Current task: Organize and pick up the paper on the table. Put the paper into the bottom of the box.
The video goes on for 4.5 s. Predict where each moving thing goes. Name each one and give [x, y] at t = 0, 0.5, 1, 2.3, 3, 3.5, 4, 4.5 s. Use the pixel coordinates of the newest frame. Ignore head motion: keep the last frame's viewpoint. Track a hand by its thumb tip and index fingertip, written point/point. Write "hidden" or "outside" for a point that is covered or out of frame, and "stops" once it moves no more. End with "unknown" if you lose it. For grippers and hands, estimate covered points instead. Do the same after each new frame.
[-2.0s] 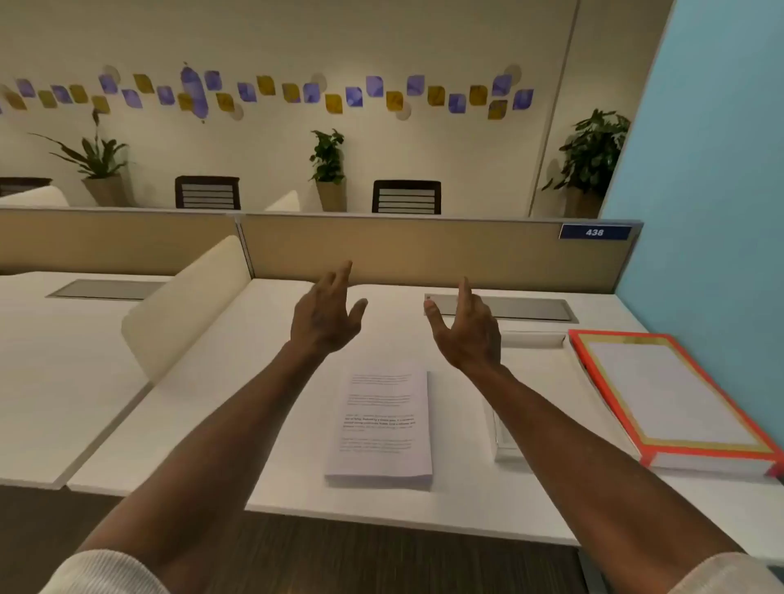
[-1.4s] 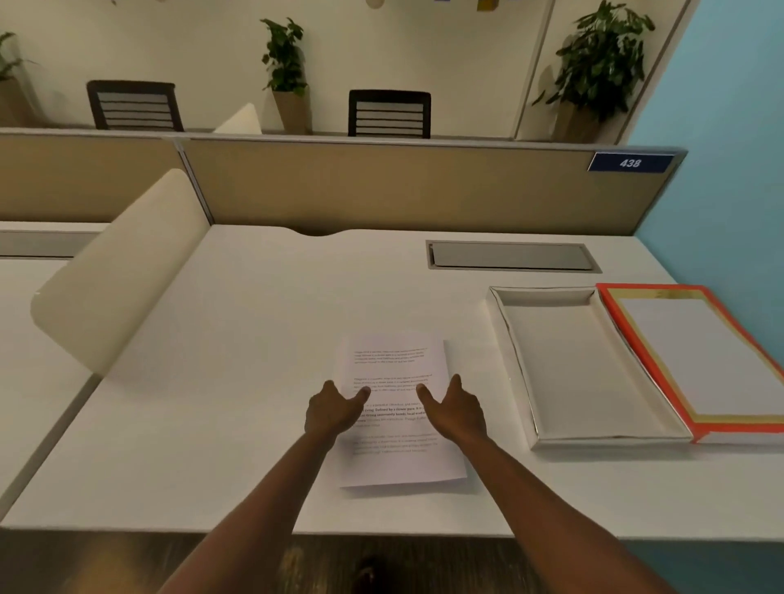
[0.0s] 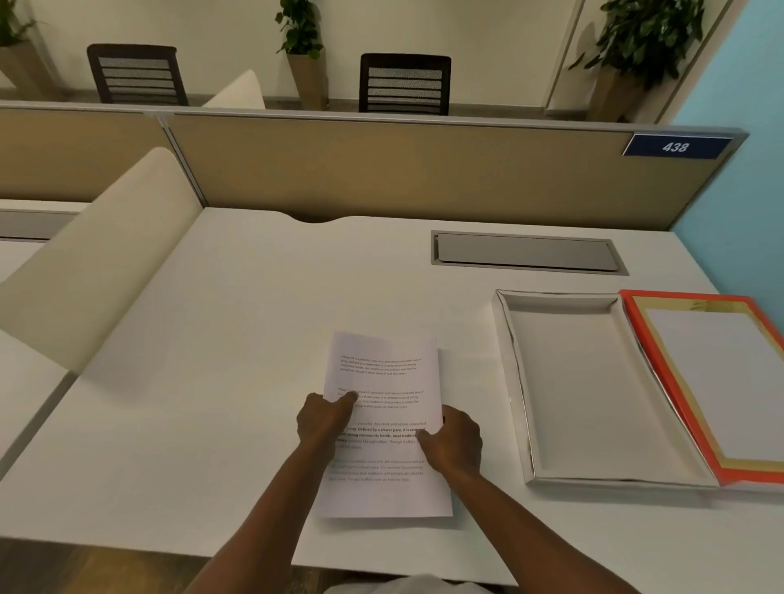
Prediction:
stack of printed white paper: [385, 421] [390, 421] [413, 380] [424, 361] [419, 363] [415, 360] [497, 322] [603, 354]
left hand: [357, 391]/[335, 405] [364, 382]/[363, 388] [372, 372]/[380, 364] [378, 342]/[342, 291] [369, 355]/[362, 330] [364, 355]/[369, 333] [440, 286]/[437, 281] [566, 311]/[548, 304]
right hand: [415, 426]/[432, 414] [419, 427]/[432, 417] [468, 350]/[456, 341] [478, 353]/[496, 313] [474, 374]/[478, 346] [469, 384]/[472, 363] [565, 331]/[566, 322] [658, 327]/[646, 324]

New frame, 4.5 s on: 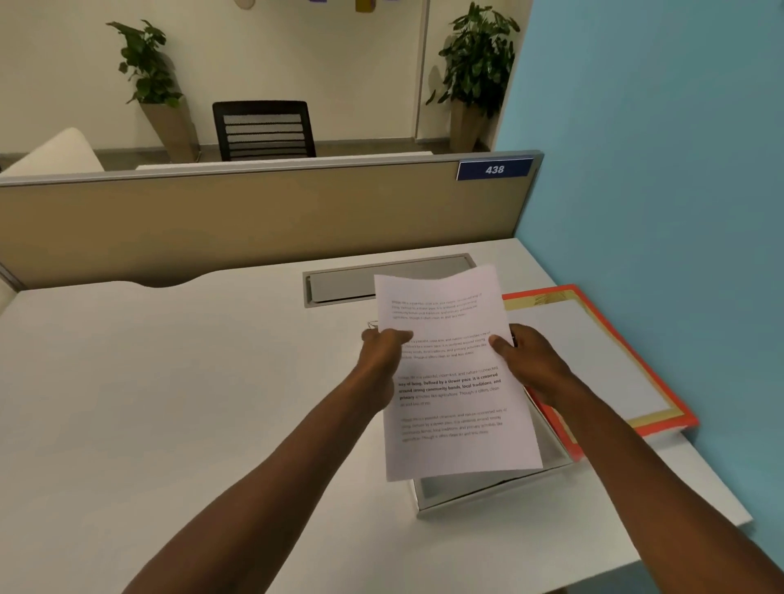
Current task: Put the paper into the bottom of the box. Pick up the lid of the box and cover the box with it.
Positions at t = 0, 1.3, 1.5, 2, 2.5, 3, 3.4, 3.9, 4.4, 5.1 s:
stack of printed white paper: [451, 371] [458, 401] stops
orange-edged box lid: [592, 361] [592, 361] [592, 361] [592, 361] [592, 361] [592, 361] [592, 361] [575, 369] stops
left hand: [409, 339]/[399, 333] [443, 352]/[405, 357] [440, 360]/[401, 359] [454, 367]/[402, 369] [469, 399]/[422, 366] [506, 378]/[470, 336] [537, 328]/[515, 298] [516, 315]/[493, 290] [526, 309]/[487, 290] [561, 331]/[505, 326]
right hand: [490, 336]/[484, 333] [493, 371]/[498, 361] [492, 374]/[499, 360] [491, 379]/[498, 361] [477, 390]/[483, 368] [586, 375]/[607, 366] [657, 402]/[711, 418] [644, 407]/[696, 423] [642, 406]/[685, 417] [638, 409]/[687, 411]

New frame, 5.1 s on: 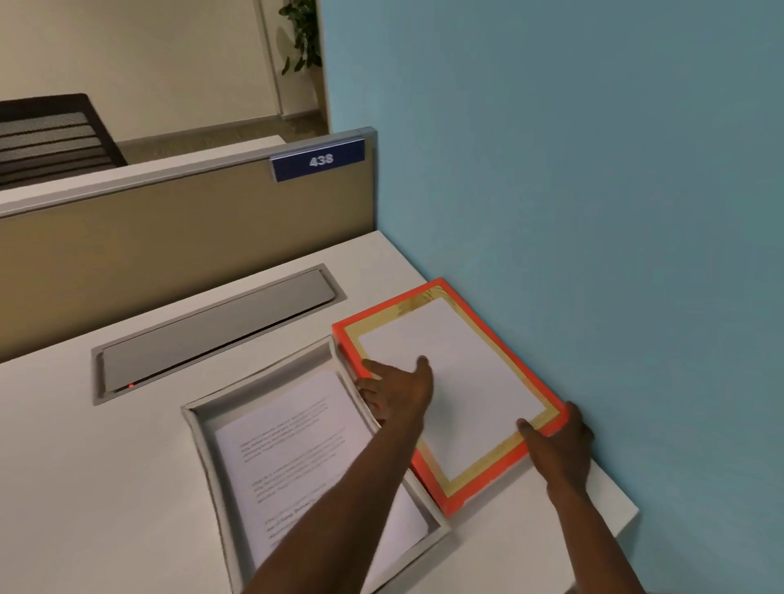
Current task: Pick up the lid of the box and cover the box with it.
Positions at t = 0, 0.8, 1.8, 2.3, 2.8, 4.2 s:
orange-edged box lid: [448, 386] [460, 352] [311, 493] [310, 493] [311, 485] [308, 494]
left hand: [423, 356]/[362, 361] [400, 364]/[358, 345] [224, 532]/[193, 498] [216, 522]/[194, 494] [217, 516]/[200, 491] [211, 498]/[172, 483]
right hand: [517, 424]/[564, 410] [553, 402]/[594, 394] [404, 547]/[428, 489] [393, 564]/[422, 497] [388, 532]/[414, 466] [314, 465]/[337, 399]

